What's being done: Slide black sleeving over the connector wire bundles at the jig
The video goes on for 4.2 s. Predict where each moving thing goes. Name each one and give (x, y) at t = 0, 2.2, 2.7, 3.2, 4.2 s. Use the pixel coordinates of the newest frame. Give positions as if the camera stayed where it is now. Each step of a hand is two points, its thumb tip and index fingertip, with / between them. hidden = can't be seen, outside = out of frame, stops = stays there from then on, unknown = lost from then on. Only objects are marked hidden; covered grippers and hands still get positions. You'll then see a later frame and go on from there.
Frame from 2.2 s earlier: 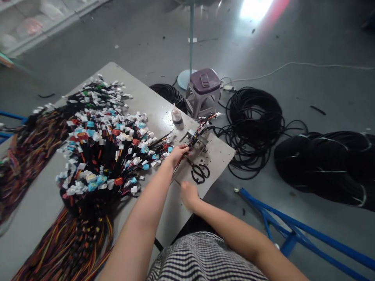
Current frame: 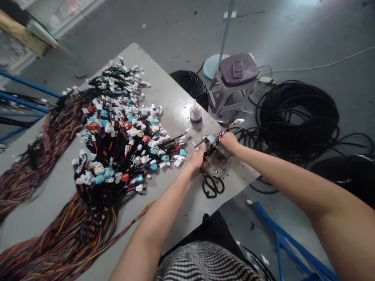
wire harness with connectors: (208, 151) (117, 257) (111, 266) outside outside
left hand: (203, 143)/(207, 158) outside outside outside outside

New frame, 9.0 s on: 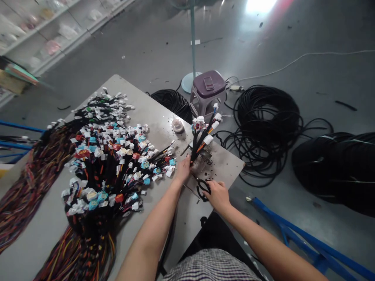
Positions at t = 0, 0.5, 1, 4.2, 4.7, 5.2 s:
wire harness with connectors: hidden hidden hidden (134, 270) (149, 270) (172, 270)
black scissors: (202, 186) (210, 189) (205, 180) hidden hidden (206, 184)
right hand: (206, 191)/(206, 184) (203, 185)/(209, 195) (194, 179)/(203, 186) unknown

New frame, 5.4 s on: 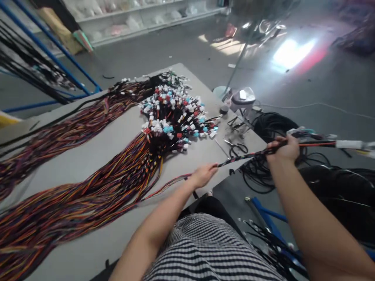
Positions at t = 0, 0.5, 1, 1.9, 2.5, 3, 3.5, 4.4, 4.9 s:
wire harness with connectors: (237, 159) (243, 119) (233, 124) (232, 125) (233, 124) (231, 126) (233, 126) (195, 164) (192, 170)
metal hex key: (221, 148) (221, 148) (213, 150) (246, 135) (238, 127) (243, 129) stops
left hand: (211, 168)/(214, 168) (232, 126)/(229, 128) (234, 125)/(233, 128) (233, 125)/(231, 128) (231, 121)/(230, 130) (228, 121)/(231, 130) (230, 127)/(228, 136) (191, 170)/(189, 178) (188, 170)/(191, 176)
right hand: (287, 137)/(283, 139) (270, 91)/(263, 100) (217, 154)/(214, 153) (250, 138)/(245, 141) (238, 126)/(236, 130) (243, 123)/(241, 122) unknown

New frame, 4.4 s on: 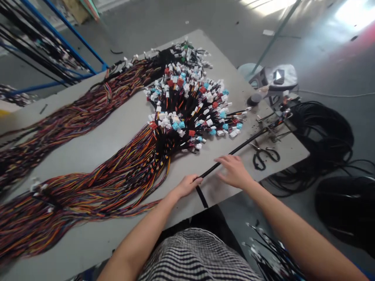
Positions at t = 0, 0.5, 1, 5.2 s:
wire harness with connectors: (208, 172) (203, 179) (197, 189) (274, 116)
left hand: (203, 178)/(199, 186) (199, 181)/(202, 186) (193, 201)/(197, 195) (278, 114)/(267, 125)
right hand: (217, 171)/(215, 163) (205, 172)/(210, 175) (195, 188)/(196, 189) (290, 86)/(291, 90)

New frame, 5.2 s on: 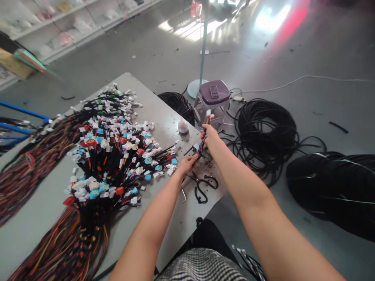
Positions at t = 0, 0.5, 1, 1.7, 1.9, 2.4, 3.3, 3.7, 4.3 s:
wire harness with connectors: (198, 154) (195, 159) (195, 159) (194, 159) (190, 164) (187, 166) (211, 247) outside outside
black scissors: (203, 186) (203, 186) (203, 186) (206, 191) (208, 194) (204, 179) (202, 185) stops
left hand: (199, 153)/(198, 162) (192, 161)/(192, 171) (193, 160)/(194, 170) (193, 154)/(192, 167) (189, 156)/(192, 169) (186, 157)/(189, 169) (209, 259)/(217, 244) outside outside
right hand: (201, 124)/(204, 128) (205, 119)/(204, 129) (201, 141)/(203, 147) (209, 196)/(211, 191) (207, 200)/(213, 199) (194, 174)/(201, 183) (217, 239)/(204, 234) outside outside

